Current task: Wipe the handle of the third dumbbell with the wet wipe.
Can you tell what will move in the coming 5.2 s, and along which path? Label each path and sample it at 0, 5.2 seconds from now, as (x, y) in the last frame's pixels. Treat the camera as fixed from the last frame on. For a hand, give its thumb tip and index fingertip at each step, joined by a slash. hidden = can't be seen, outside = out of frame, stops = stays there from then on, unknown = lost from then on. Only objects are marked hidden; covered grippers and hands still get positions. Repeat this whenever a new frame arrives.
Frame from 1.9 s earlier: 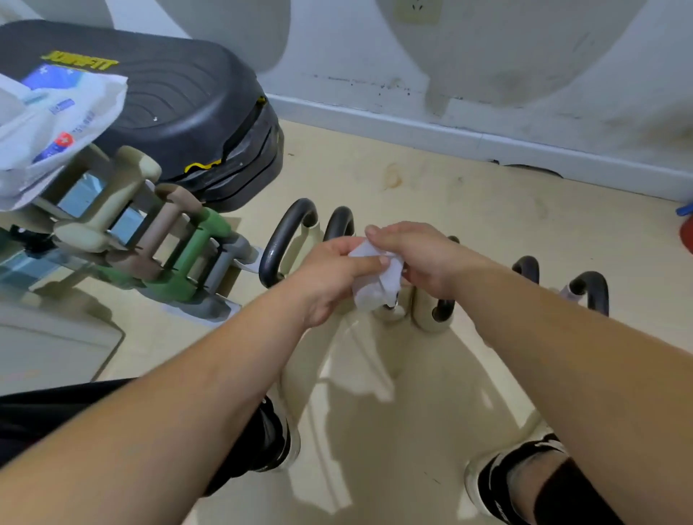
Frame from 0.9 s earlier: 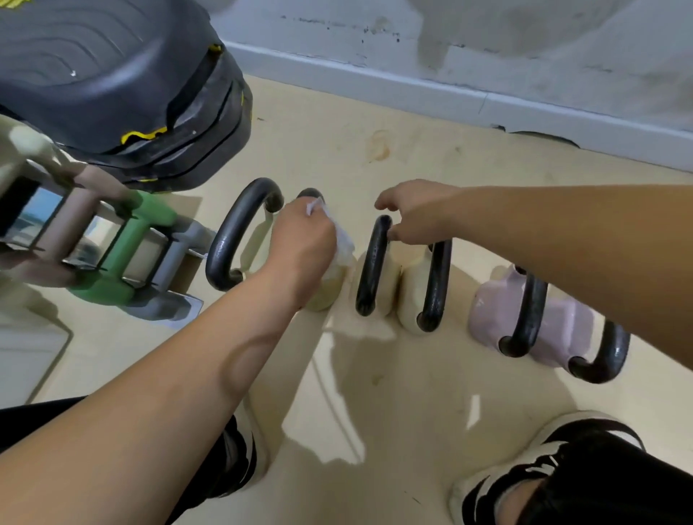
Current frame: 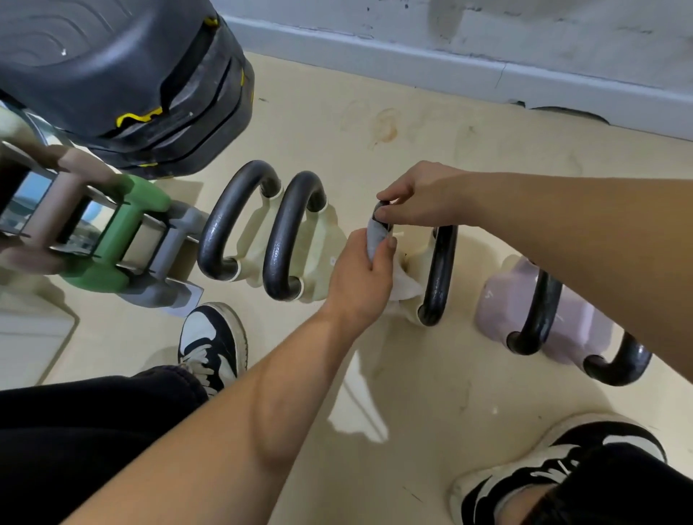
white wet wipe: (388, 260) (375, 240)
left hand: (386, 243)/(382, 247) (322, 326)/(326, 327)
right hand: (374, 210)/(376, 200) (366, 257)/(370, 243)

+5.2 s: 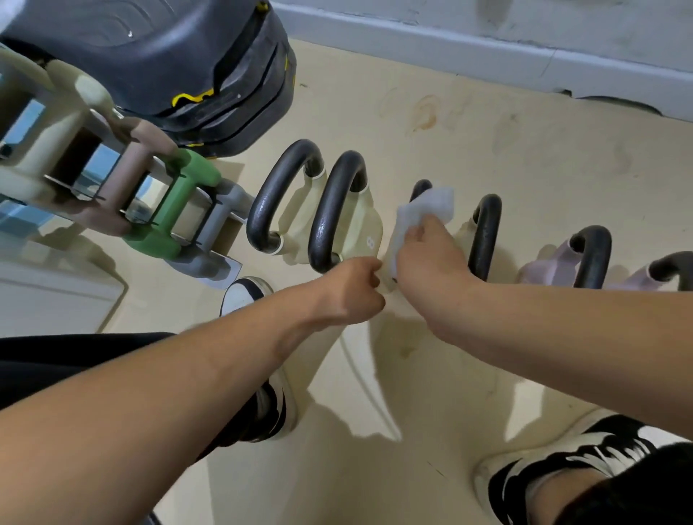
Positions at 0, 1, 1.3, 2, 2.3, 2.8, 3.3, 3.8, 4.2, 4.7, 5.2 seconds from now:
white wet wipe: (420, 217) (355, 193) (349, 212) (335, 259) (327, 285) (286, 187) (359, 219) (422, 246) (417, 229) (412, 208) (423, 194)
left hand: (364, 296)/(366, 298) (314, 214)/(300, 208) (324, 223)/(307, 213) (325, 235)/(310, 214) (325, 286)/(327, 274) (302, 188)/(308, 185) (341, 335)/(343, 336) (412, 238)/(410, 228) (425, 217)/(399, 166) (414, 238)/(412, 177) (407, 241)/(419, 232)
right hand: (411, 232)/(414, 220) (328, 234)/(332, 214) (320, 259)/(305, 229) (334, 268)/(320, 243) (332, 277)/(327, 276) (384, 174)/(369, 186) (434, 186)/(429, 190) (421, 194)/(430, 196) (429, 187)/(438, 201) (449, 151)/(439, 162) (497, 187)/(491, 202)

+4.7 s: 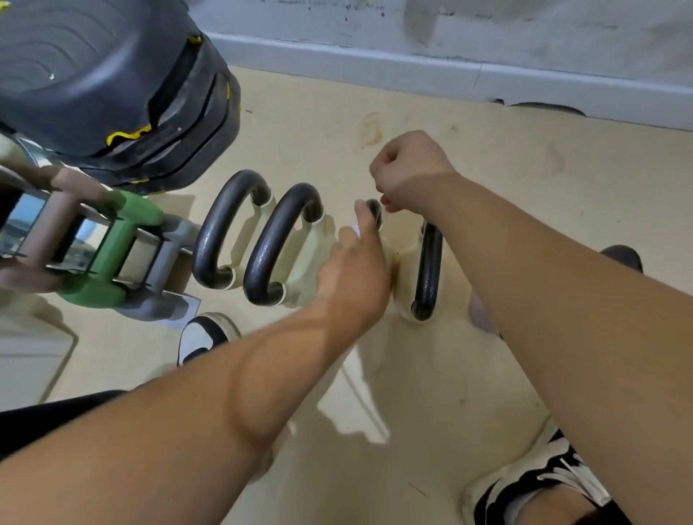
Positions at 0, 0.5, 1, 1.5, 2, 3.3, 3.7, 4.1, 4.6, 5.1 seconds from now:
white wet wipe: (358, 229) (368, 215) (383, 337) (454, 269) (456, 242) (455, 274) (443, 301) (447, 266) (436, 254) (427, 243)
left hand: (364, 260)/(355, 199) (358, 263)/(371, 251) (372, 305)/(374, 315) (441, 260)/(439, 234) (435, 225)/(421, 218) (445, 248)/(429, 247) (439, 314)/(424, 258) (443, 250)/(425, 236) (454, 226)/(438, 229) (442, 256)/(428, 254)
right hand: (385, 172)/(378, 183) (437, 201)/(435, 216) (443, 213)/(437, 218) (430, 211)/(433, 213) (447, 192)/(441, 211) (421, 209)/(428, 212) (422, 210)/(428, 215) (425, 206)/(429, 214) (464, 196)/(465, 198) (428, 221)/(436, 223)

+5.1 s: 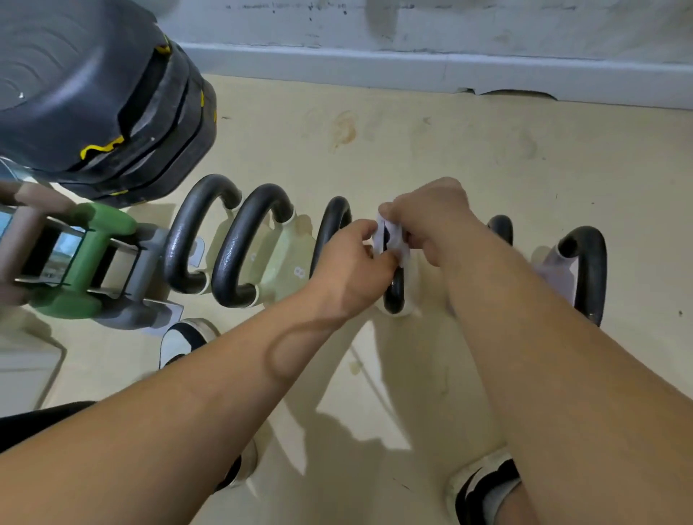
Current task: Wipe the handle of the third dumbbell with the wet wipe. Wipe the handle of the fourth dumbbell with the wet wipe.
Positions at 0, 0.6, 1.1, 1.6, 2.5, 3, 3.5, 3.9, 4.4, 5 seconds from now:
white wet wipe: (389, 235) (377, 213) (369, 234) (372, 230) (371, 228) (403, 197) (374, 259) (384, 278) (403, 314) (443, 355)
left hand: (401, 247)/(391, 246) (392, 256)/(387, 238) (389, 254)/(376, 262) (386, 258)/(362, 278) (388, 255)/(369, 267) (386, 292)/(387, 282) (385, 318)/(377, 295) (378, 340)/(378, 322) (396, 304)/(416, 297) (412, 311)/(433, 314)
right hand: (390, 213)/(399, 215) (387, 206)/(387, 205) (385, 215)/(384, 213) (386, 205)/(371, 214) (386, 214)/(371, 225) (411, 218)/(416, 233) (396, 259)/(394, 269) (418, 301)/(418, 308) (419, 302)/(404, 336) (472, 326)/(451, 360)

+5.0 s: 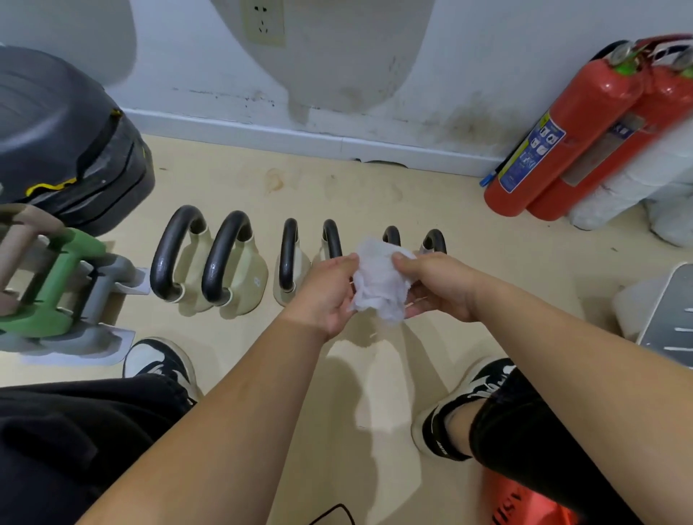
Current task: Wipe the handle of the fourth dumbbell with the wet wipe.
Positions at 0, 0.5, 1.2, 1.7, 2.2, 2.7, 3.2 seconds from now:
white wet wipe: (380, 280) (371, 287) (396, 230) (400, 236) (398, 232) (404, 250) (403, 261)
left hand: (362, 258)/(370, 267) (376, 257)/(375, 265) (408, 251)/(396, 242) (397, 237)/(404, 231) (400, 255)/(386, 228) (410, 257)/(393, 235) (393, 239)/(395, 243)
right hand: (392, 255)/(384, 280) (403, 215)/(423, 225) (413, 230)/(393, 229) (417, 220)/(396, 225) (411, 220)/(399, 225) (406, 224)/(412, 230) (418, 226)/(412, 227)

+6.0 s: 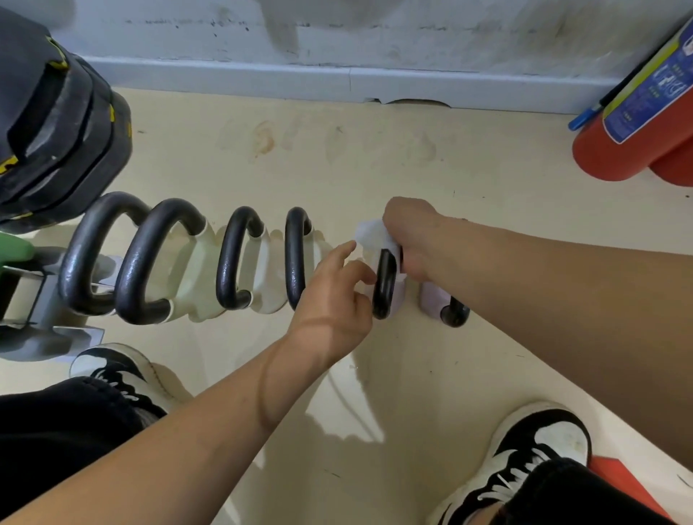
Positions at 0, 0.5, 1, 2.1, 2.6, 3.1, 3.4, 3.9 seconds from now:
white wet wipe: hidden hidden (376, 246) (348, 222) (384, 284) (398, 290) (407, 265) (427, 211)
left hand: (350, 291)/(372, 278) (345, 300)/(367, 288) (341, 318)/(361, 298) (352, 229)/(348, 251) (379, 299)/(399, 298) (377, 288)/(401, 288) (373, 238)/(389, 236) (416, 212)/(429, 233)

